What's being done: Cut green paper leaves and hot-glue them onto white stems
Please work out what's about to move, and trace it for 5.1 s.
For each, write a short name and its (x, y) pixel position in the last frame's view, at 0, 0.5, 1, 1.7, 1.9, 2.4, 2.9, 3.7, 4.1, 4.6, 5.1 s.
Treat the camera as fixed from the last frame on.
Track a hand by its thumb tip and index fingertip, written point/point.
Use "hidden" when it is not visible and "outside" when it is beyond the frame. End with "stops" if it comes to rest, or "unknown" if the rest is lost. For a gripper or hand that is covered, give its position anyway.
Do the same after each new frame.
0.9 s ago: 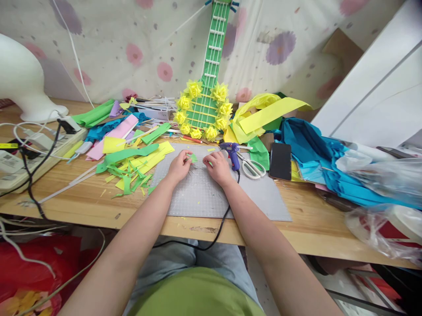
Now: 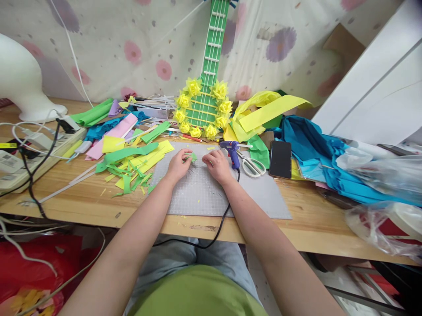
blue hot glue gun: (231, 149) (231, 149) (231, 149) (231, 149) (231, 149) (231, 149) (231, 149) (231, 149) (231, 148) (218, 152) (212, 156)
green paper leaf: (193, 156) (192, 156) (193, 156) (206, 158) (209, 158) (209, 159) (209, 158) (208, 159) (199, 156) (187, 153) (189, 155)
left hand: (191, 159)/(192, 153) (191, 159)/(192, 153) (191, 159)/(193, 153) (179, 143)/(178, 140) (187, 143)/(187, 141) (192, 144)/(192, 144) (204, 153)/(205, 154) (208, 158)/(208, 157) (200, 152)/(199, 154) (184, 153)/(186, 156) (187, 155)/(189, 158)
right hand: (204, 160)/(201, 161) (204, 160)/(201, 162) (204, 160)/(201, 162) (206, 162)/(206, 162) (214, 161)/(212, 160) (217, 160)/(213, 159) (212, 160)/(211, 150) (218, 165)/(223, 165) (227, 155)/(232, 155) (213, 156)/(213, 163) (206, 161)/(208, 161)

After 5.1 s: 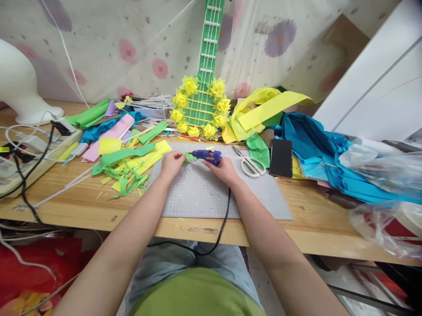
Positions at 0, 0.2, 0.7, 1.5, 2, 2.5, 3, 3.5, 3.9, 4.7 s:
blue hot glue gun: (210, 156) (208, 157) (208, 157) (233, 148) stops
green paper leaf: (187, 155) (188, 156) (189, 157) (188, 156) (185, 153) (189, 155) (190, 155) (194, 160) stops
left hand: (185, 156)/(186, 159) (186, 156)/(187, 158) (186, 155)/(187, 159) (185, 156)/(186, 158) (182, 153)/(183, 154) (186, 154)/(187, 157) (186, 155)/(188, 157) (193, 162)/(192, 166) (192, 161)/(191, 165) (194, 163)/(193, 166)
right hand: (204, 162)/(206, 161) (203, 162)/(204, 159) (203, 163)/(205, 160) (226, 151)/(232, 153) (230, 159)/(240, 156) (222, 167)/(219, 167) (219, 171)/(218, 167) (209, 162)/(207, 163) (211, 167)/(209, 169) (208, 163)/(207, 164)

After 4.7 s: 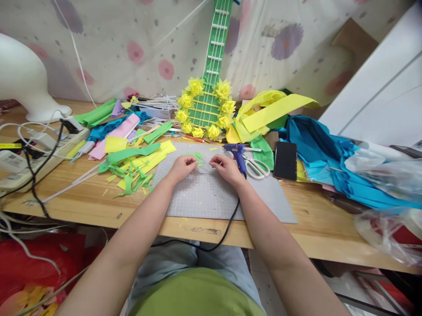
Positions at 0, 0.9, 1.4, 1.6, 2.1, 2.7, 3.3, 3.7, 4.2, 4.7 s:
left hand: (199, 164)/(197, 167) (200, 160)/(199, 170) (199, 162)/(198, 170) (199, 162)/(197, 170) (196, 161)/(196, 167) (177, 148)/(176, 155) (179, 160)/(182, 153) (179, 160)/(183, 156) (182, 157)/(186, 152) (178, 154)/(181, 149)

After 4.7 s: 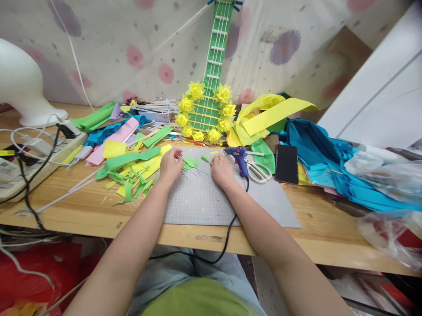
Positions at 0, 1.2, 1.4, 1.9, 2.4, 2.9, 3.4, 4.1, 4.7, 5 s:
green paper leaf: (205, 159) (207, 159) (207, 160) (205, 159) (202, 155) (205, 162) (207, 150) (198, 155) stops
green paper leaf: hidden hidden (196, 162) (194, 160) (191, 158) (189, 156) (186, 155) (196, 162) (197, 163) (197, 166)
left hand: (180, 159)/(182, 153) (197, 162)/(194, 157) (196, 160)/(195, 159) (203, 152)/(200, 151) (198, 157)/(195, 156) (195, 157)/(189, 158) (192, 156)/(190, 153) (197, 160)/(192, 159) (198, 163)/(193, 157) (201, 162)/(196, 158)
right hand: (213, 162)/(213, 163) (214, 164)/(215, 164) (212, 163)/(212, 163) (202, 166)/(206, 168) (204, 165)/(203, 168) (211, 164)/(210, 161) (216, 157)/(215, 158) (207, 162)/(206, 156) (205, 166)/(204, 160) (205, 166)/(203, 165)

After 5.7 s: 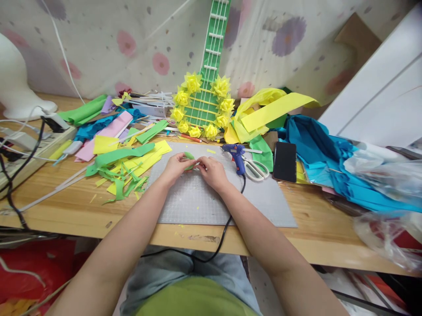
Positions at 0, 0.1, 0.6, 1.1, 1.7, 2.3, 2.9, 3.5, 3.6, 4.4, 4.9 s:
blue hot glue gun: (236, 152) (236, 152) (236, 152) (236, 152) (236, 152) (236, 152) (236, 152) (236, 152) (236, 152) (234, 149) (219, 151)
green paper leaf: (189, 155) (189, 155) (186, 155) (187, 155) (188, 155) (189, 155) (188, 154) (178, 149) (177, 149) (183, 152) (186, 153)
left hand: (200, 161)/(194, 160) (201, 160)/(194, 161) (197, 160)/(192, 159) (198, 160)/(192, 160) (199, 160)/(193, 159) (200, 159)/(194, 159) (199, 158)/(194, 158) (188, 152)/(183, 152) (188, 152)/(183, 151) (194, 157)/(189, 156) (196, 156)/(191, 157)
right hand: (198, 166)/(196, 164) (198, 165)/(196, 164) (200, 160)/(199, 158) (201, 160)/(205, 158) (198, 161)/(207, 158) (201, 160)/(210, 158) (200, 159)/(209, 157) (223, 159)/(229, 161) (234, 164)/(242, 169) (229, 153)/(233, 155) (211, 155)/(212, 155)

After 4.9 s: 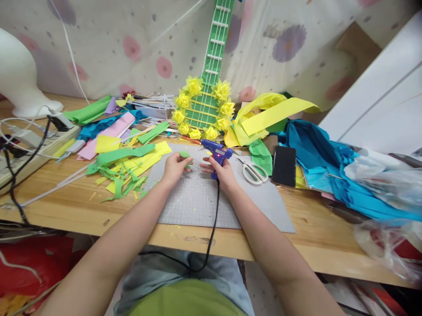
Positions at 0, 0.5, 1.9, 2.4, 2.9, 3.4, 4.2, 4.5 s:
blue hot glue gun: (217, 153) (215, 153) (212, 160) (212, 161) (213, 160) stops
left hand: (194, 158)/(190, 158) (195, 159)/(191, 159) (188, 155)/(184, 155) stops
right hand: (209, 157)/(211, 157) (208, 159)/(210, 159) (206, 166)/(209, 168) (206, 166)/(210, 170) (208, 166)/(212, 171) (212, 165)/(215, 170) (211, 164)/(213, 169) (211, 166)/(215, 172)

